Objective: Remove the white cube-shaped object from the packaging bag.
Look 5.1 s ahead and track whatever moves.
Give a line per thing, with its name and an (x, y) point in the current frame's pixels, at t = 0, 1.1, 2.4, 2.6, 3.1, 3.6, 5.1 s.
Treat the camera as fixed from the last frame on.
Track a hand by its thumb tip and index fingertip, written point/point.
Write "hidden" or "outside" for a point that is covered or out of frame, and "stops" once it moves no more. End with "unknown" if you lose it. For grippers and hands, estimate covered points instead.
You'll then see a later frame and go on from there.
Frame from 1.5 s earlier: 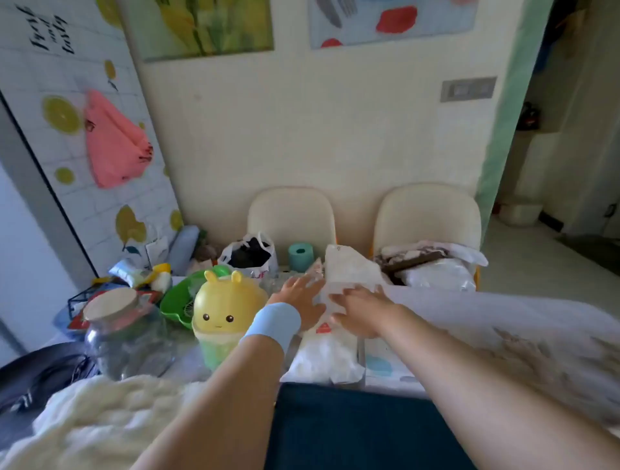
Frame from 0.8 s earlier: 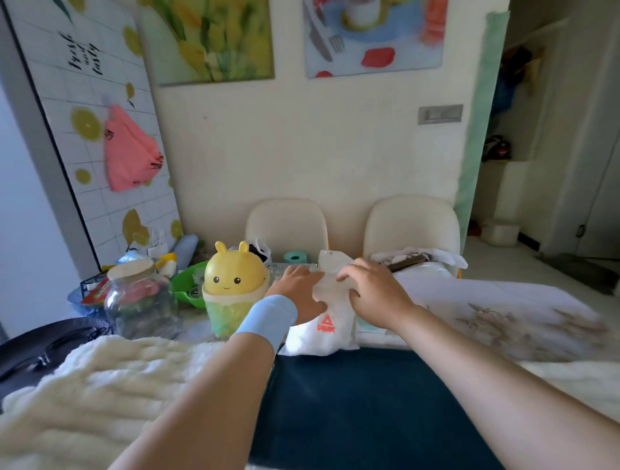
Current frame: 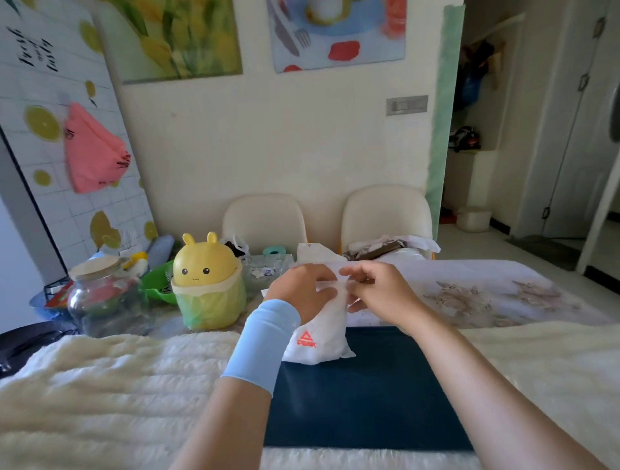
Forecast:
white plastic bag with red logo: (318, 325) (332, 319) (344, 311) (334, 308) (334, 315) (327, 336) (323, 344)
left hand: (332, 287)/(335, 278) (326, 282)/(326, 287) (349, 316)/(322, 249) (329, 309)/(309, 265) (338, 331)/(323, 281) (336, 346)/(322, 286) (421, 359)/(410, 301)
right hand: (352, 286)/(340, 276) (364, 285)/(359, 280) (361, 289)/(356, 283) (357, 287)/(353, 291) (354, 312)/(339, 299) (341, 342)/(335, 310) (443, 374)/(415, 307)

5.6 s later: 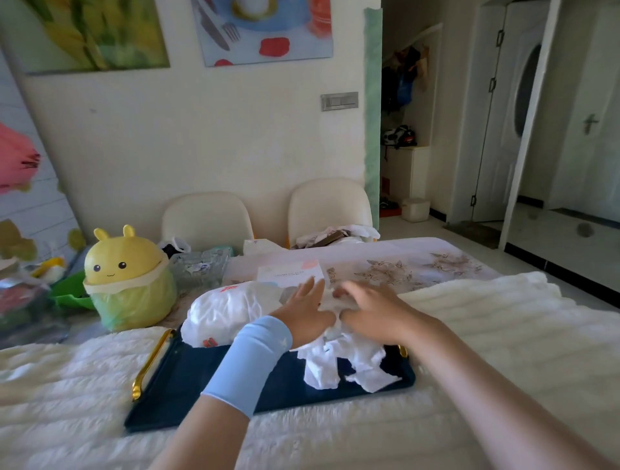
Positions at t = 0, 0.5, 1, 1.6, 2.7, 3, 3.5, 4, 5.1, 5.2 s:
white plastic bag with red logo: (231, 312) (231, 312) (228, 311) (207, 316) (194, 315) (211, 323) (194, 319) stops
bunch of white cotton pads: (344, 357) (319, 348) (319, 348) (319, 348) (319, 348) (319, 348) (319, 348) hidden hidden hidden
bunch of white cotton pads: hidden hidden hidden hidden hidden (235, 295) (301, 362) stops
left hand: (332, 317)/(323, 273) (324, 296)/(316, 258) (218, 293)/(229, 279) (206, 285)/(224, 280) (222, 358)/(213, 274) (204, 333)/(208, 284) (285, 313)/(295, 273) (288, 322)/(295, 288) (276, 282)/(282, 253) (245, 272)/(254, 249)
right hand: (340, 310)/(333, 292) (327, 296)/(320, 286) (256, 285)/(246, 265) (233, 304)/(231, 292) (216, 315)/(220, 312) (238, 298)/(227, 297) (304, 340)/(288, 282) (305, 326)/(304, 300) (299, 287)/(291, 271) (275, 279)/(268, 263)

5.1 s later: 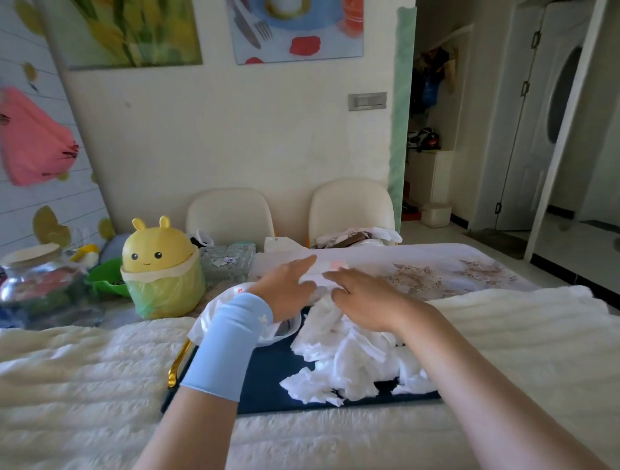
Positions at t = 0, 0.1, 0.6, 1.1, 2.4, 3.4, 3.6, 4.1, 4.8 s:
white plastic bag with red logo: (228, 308) (228, 308) (240, 319) (254, 314) (241, 306) (243, 300) (241, 298) (247, 301) (241, 294)
left hand: (310, 280)/(315, 251) (279, 268)/(287, 246) (229, 292)/(231, 291) (259, 280)/(268, 248) (245, 253)/(256, 251) (252, 260)/(231, 245) (239, 260)/(231, 247) (259, 277)/(246, 237) (229, 259)/(221, 285)
right hand: (333, 286)/(323, 269) (309, 276)/(301, 260) (265, 319)/(253, 313) (279, 259)/(281, 245) (253, 276)/(271, 252) (274, 261)/(274, 267) (275, 264)/(274, 267) (263, 259)/(266, 268) (261, 273)/(281, 274)

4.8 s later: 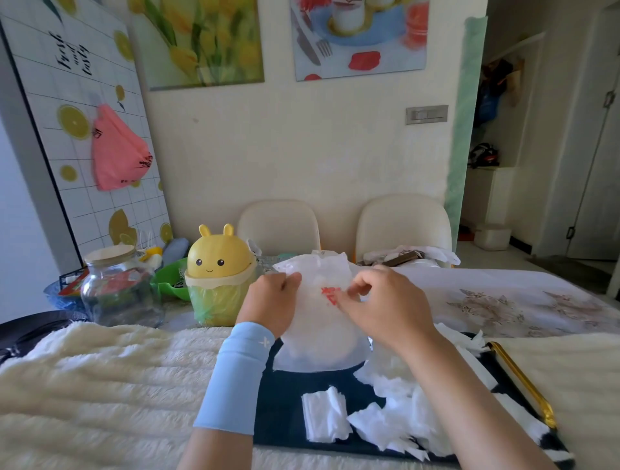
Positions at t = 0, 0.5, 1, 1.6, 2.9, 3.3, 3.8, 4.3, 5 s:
white plastic bag with red logo: (318, 315) (326, 316) (327, 332) (322, 333) (301, 360) (290, 363) (288, 372) (311, 352) (297, 343)
bunch of white cotton pads: hidden hidden hidden hidden hidden hidden hidden (339, 349) (379, 387)
left hand: (295, 273)/(288, 300) (306, 276)/(300, 270) (328, 296)/(323, 294) (312, 298)/(316, 292) (300, 320)/(298, 337) (284, 316)/(294, 320) (280, 346)/(297, 333) (286, 359)/(307, 317) (380, 381)/(380, 353)
right hand: (331, 291)/(351, 294) (344, 285)/(350, 292) (330, 299)/(343, 287) (325, 303)/(331, 303) (324, 341)/(316, 329) (325, 358)/(278, 334) (319, 379)/(307, 356) (342, 355)/(322, 339) (379, 375)/(364, 360)

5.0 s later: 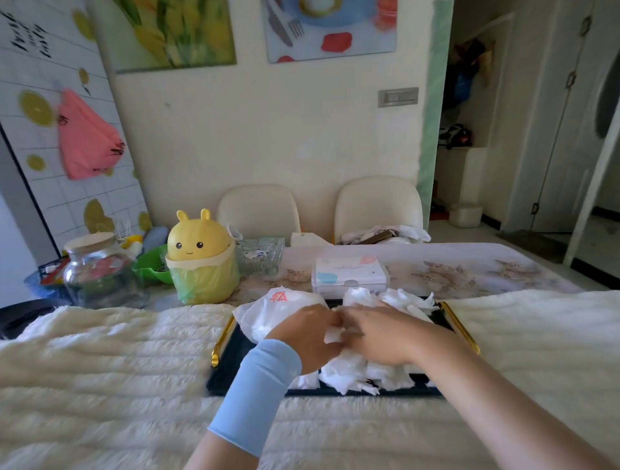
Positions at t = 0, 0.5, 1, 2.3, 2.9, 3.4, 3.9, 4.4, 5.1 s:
white plastic bag with red logo: (271, 310) (295, 320) (276, 308) (289, 308) (269, 309) (285, 316) (280, 316) (273, 284) (280, 274)
bunch of white cotton pads: (339, 339) (335, 358) (335, 358) hidden hidden hidden hidden hidden hidden
bunch of white cotton pads: hidden hidden hidden (321, 315) (345, 328) (338, 345) stops
left hand: (343, 337)/(345, 315) (289, 317)/(289, 310) (264, 288)/(266, 301) (279, 292)/(278, 295) (353, 331)/(341, 284) (275, 280)/(280, 278) (251, 297)/(270, 292) (262, 255)/(271, 229) (267, 238)/(263, 240)
right hand: (342, 332)/(331, 322) (315, 329)/(306, 325) (303, 296)/(290, 295) (339, 309)/(309, 305) (344, 315)/(340, 287) (306, 280)/(314, 301) (280, 308)/(271, 286) (289, 251)/(293, 250) (291, 251)/(303, 221)

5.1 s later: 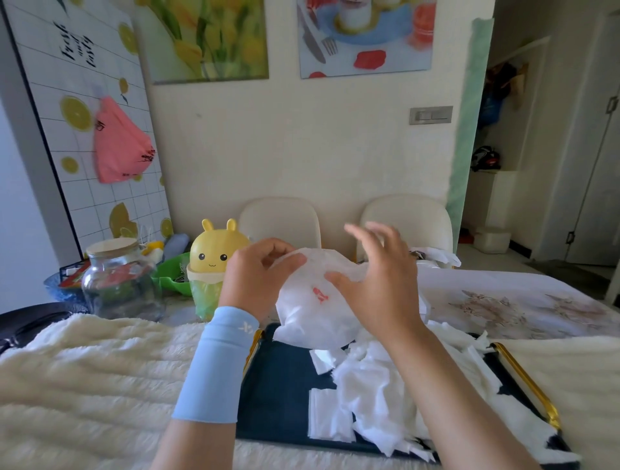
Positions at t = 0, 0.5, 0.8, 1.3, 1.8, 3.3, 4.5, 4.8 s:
white plastic bag with red logo: (318, 300) (317, 300) (324, 295) (301, 263) (314, 272) (316, 280) (293, 303) (304, 304)
left hand: (301, 255)/(297, 257) (304, 282)/(304, 276) (314, 276)/(310, 280) (266, 247)/(261, 268) (283, 256)/(280, 255) (288, 289)/(276, 248) (287, 320)/(284, 310) (292, 288)/(295, 277)
right hand: (327, 272)/(341, 239) (338, 264)/(333, 241) (341, 243)/(348, 256) (338, 275)/(340, 269) (355, 253)/(352, 268) (342, 253)/(346, 243) (307, 321)/(304, 314) (305, 289)/(304, 281)

